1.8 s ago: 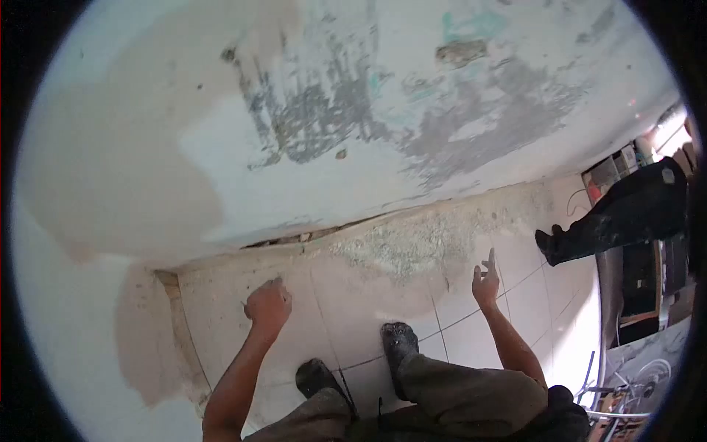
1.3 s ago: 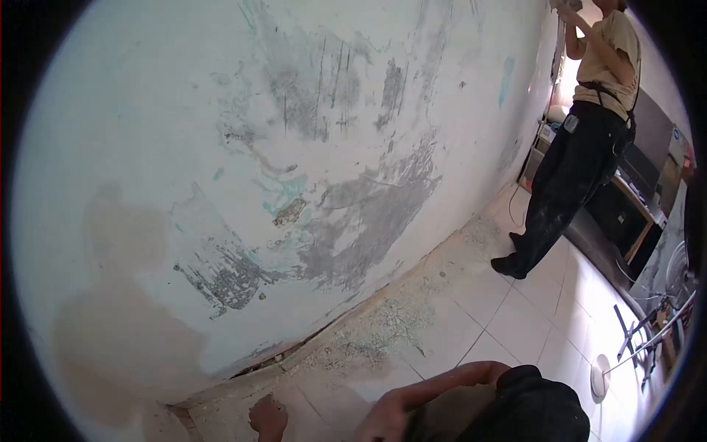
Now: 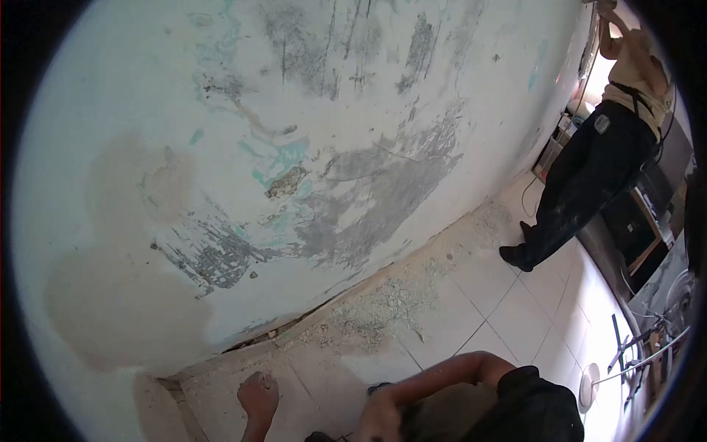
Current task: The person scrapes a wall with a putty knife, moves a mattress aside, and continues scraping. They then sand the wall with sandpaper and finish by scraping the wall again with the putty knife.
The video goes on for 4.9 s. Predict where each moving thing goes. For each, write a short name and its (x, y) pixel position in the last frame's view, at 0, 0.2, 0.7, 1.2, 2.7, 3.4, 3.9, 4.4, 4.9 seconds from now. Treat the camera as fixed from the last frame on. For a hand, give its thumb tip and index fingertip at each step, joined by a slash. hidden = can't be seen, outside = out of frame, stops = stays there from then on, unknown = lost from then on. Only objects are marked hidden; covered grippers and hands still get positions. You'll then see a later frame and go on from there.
rusty putty knife blade: (267, 382) (268, 382) (270, 387) (281, 366) (229, 275) (217, 268) (229, 372) (202, 437) outside
rolled reddish-brown sandpaper: hidden hidden hidden (258, 379) (201, 315) (192, 313) hidden hidden hidden
left hand: (270, 379)/(265, 385) (271, 378)/(267, 385) (274, 382)/(268, 388) (277, 364)/(277, 369) (221, 289)/(230, 308) (205, 272)/(218, 287) (218, 384)/(240, 391) outside outside
right hand: outside outside outside (307, 379)/(312, 390) (239, 272)/(238, 261) (226, 255)/(228, 255) (241, 369)/(238, 357) (218, 441)/(204, 430) outside

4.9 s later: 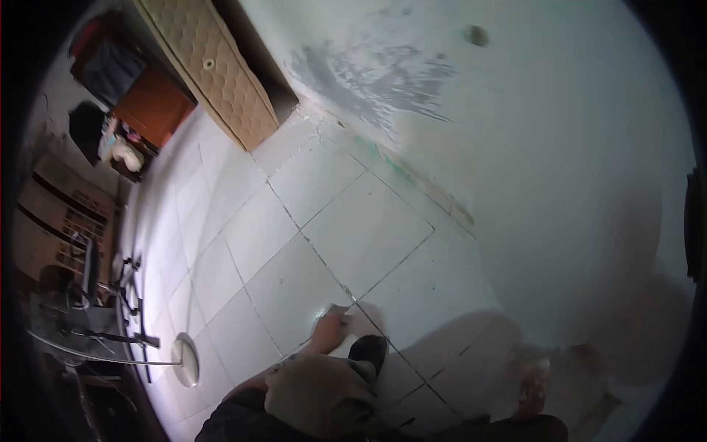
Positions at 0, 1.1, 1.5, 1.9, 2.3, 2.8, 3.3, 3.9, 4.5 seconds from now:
rusty putty knife blade: (534, 381) (408, 210) (364, 161) (364, 127) (378, 5) (368, 77) (359, 45) (352, 40) (338, 53)
rolled reddish-brown sandpaper: hidden hidden hidden hidden (319, 180) (324, 202) stops
left hand: (350, 324)/(349, 318) (226, 244)/(219, 239) (246, 204)/(239, 197) (325, 157)/(331, 147) (338, 196)/(352, 181) (320, 142)/(341, 131) (320, 108)/(341, 101) (320, 42)/(327, 16) (286, 20)/outside
right hand: (535, 377)/(538, 369) (342, 167)/(337, 162) (368, 158)/(366, 159) (369, 124)/(374, 137) (340, 11)/(400, 9) (365, 76)/(375, 79) (364, 42)/(372, 42) (357, 40)/(367, 35) (338, 47)/(351, 44)

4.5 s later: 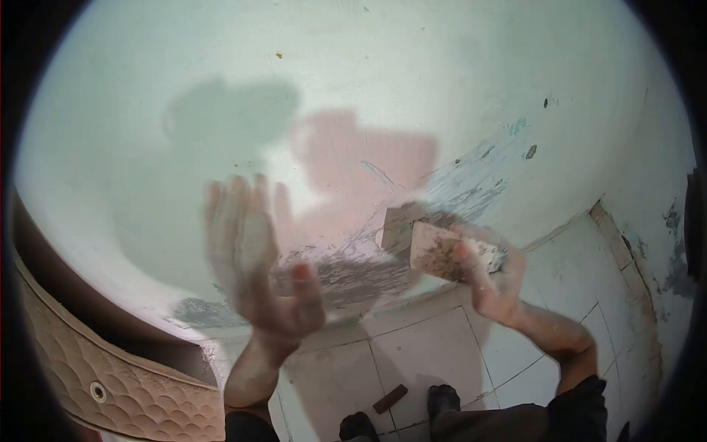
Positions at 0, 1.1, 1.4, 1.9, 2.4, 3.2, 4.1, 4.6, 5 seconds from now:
rusty putty knife blade: (451, 253) (412, 215) (415, 220) (416, 241) (426, 222) (410, 210) (417, 202) (425, 213) (389, 163)
rolled reddish-brown sandpaper: (390, 399) (390, 399) (386, 393) (379, 382) (365, 338) (336, 330) (329, 312) (313, 311) (308, 316)
left hand: (313, 257)/(267, 189) (395, 395)/(397, 369) (404, 402)/(411, 376) (375, 391)/(379, 379) (370, 342)/(369, 326) (346, 335)/(341, 325) (341, 312)/(336, 302) (328, 307)/(323, 297) (321, 300)/(316, 296)
right hand: (459, 245)/(449, 229) (433, 209)/(427, 190) (430, 210)/(426, 192) (433, 225)/(425, 210) (439, 204)/(434, 189) (428, 195)/(423, 182) (439, 195)/(434, 177) (438, 199)/(433, 180) (409, 150)/(402, 133)

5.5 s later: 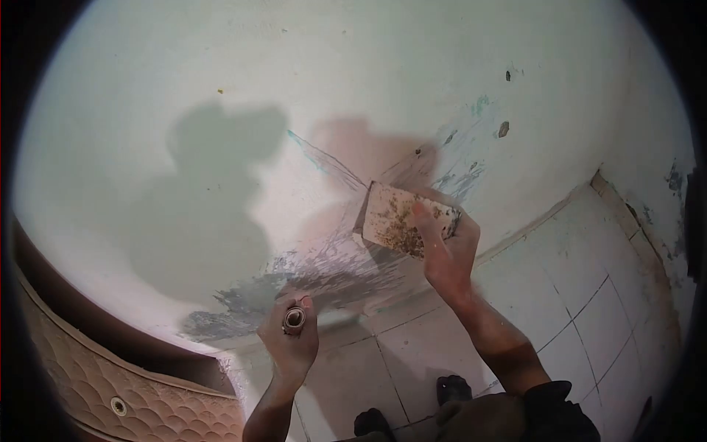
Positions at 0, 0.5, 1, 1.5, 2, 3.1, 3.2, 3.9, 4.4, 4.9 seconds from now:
rusty putty knife blade: (405, 220) (385, 203) (402, 221) (406, 217) (396, 201) (389, 205) (375, 188) (370, 176) (386, 244) (394, 330)
rolled reddish-brown sandpaper: (294, 320) (288, 317) (290, 318) (282, 326) (287, 320) (268, 325) (273, 322) (279, 318) (284, 326) (315, 373)
left hand: (307, 300)/(301, 300) (299, 300)/(297, 296) (302, 302)/(297, 294) (292, 314)/(287, 305) (299, 305)/(296, 299) (279, 311)/(274, 303) (284, 311)/(278, 303) (288, 302)/(283, 299) (294, 313)/(289, 306) outside
right hand: (420, 206)/(415, 195) (399, 187)/(395, 174) (415, 208)/(411, 198) (419, 203)/(415, 191) (409, 186)/(405, 174) (392, 177)/(390, 164) (391, 178)/(395, 165) (388, 163)/(379, 146) (394, 242)/(386, 232) (394, 327)/(392, 321)

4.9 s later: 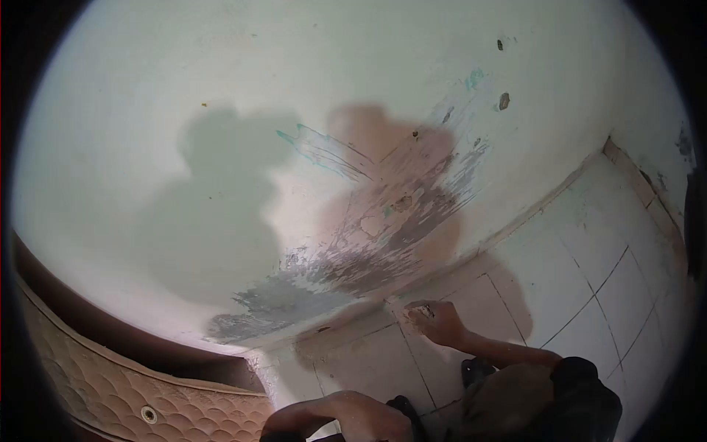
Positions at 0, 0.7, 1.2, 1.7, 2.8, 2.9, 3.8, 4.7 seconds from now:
rusty putty knife blade: (413, 316) (412, 323) (409, 327) (411, 329) (408, 332) (407, 332) (401, 207) (363, 150)
rolled reddish-brown sandpaper: (334, 365) (391, 427) hidden hidden hidden hidden (287, 327) (265, 321)
left hand: outside outside outside outside outside outside (321, 327)/(322, 320) (294, 312)/(296, 311)
right hand: (413, 313)/(411, 307) (412, 320)/(410, 313) (410, 322)/(409, 315) (410, 323)/(409, 317) (407, 326)/(407, 320) (408, 328)/(408, 322) (407, 193)/(399, 182) (378, 138)/(378, 122)

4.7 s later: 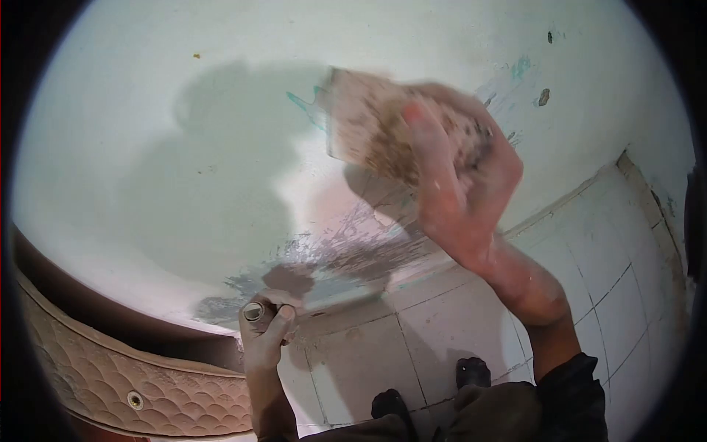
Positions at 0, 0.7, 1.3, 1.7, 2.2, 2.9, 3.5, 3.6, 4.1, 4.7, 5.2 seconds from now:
rusty putty knife blade: (398, 128) (443, 194) (437, 170) (419, 134) (435, 180) (431, 169) (483, 107) (474, 174) (419, 161) (438, 174) (429, 157)
rolled reddish-brown sandpaper: (258, 315) (257, 319) (265, 310) (263, 311) (254, 313) (259, 316) (320, 208) (321, 206) (177, 149) hidden hidden
left hand: (292, 307)/(293, 305) (284, 309)/(287, 308) (292, 300)/(296, 299) (293, 301)/(296, 300) (283, 302)/(287, 301) (287, 302)/(291, 301) (317, 178)/(309, 157) (321, 179)/(313, 165) (170, 103)/(167, 125) unknown
right hand: (421, 115)/(419, 96) (471, 179)/(464, 167) (455, 160)/(450, 147) (437, 119)/(431, 108) (449, 158)/(440, 143) (450, 153)/(447, 138) (508, 119)/(491, 107) (488, 181)/(474, 164) (444, 168)/(442, 145) (455, 168)/(450, 156) (446, 146)/(438, 133)

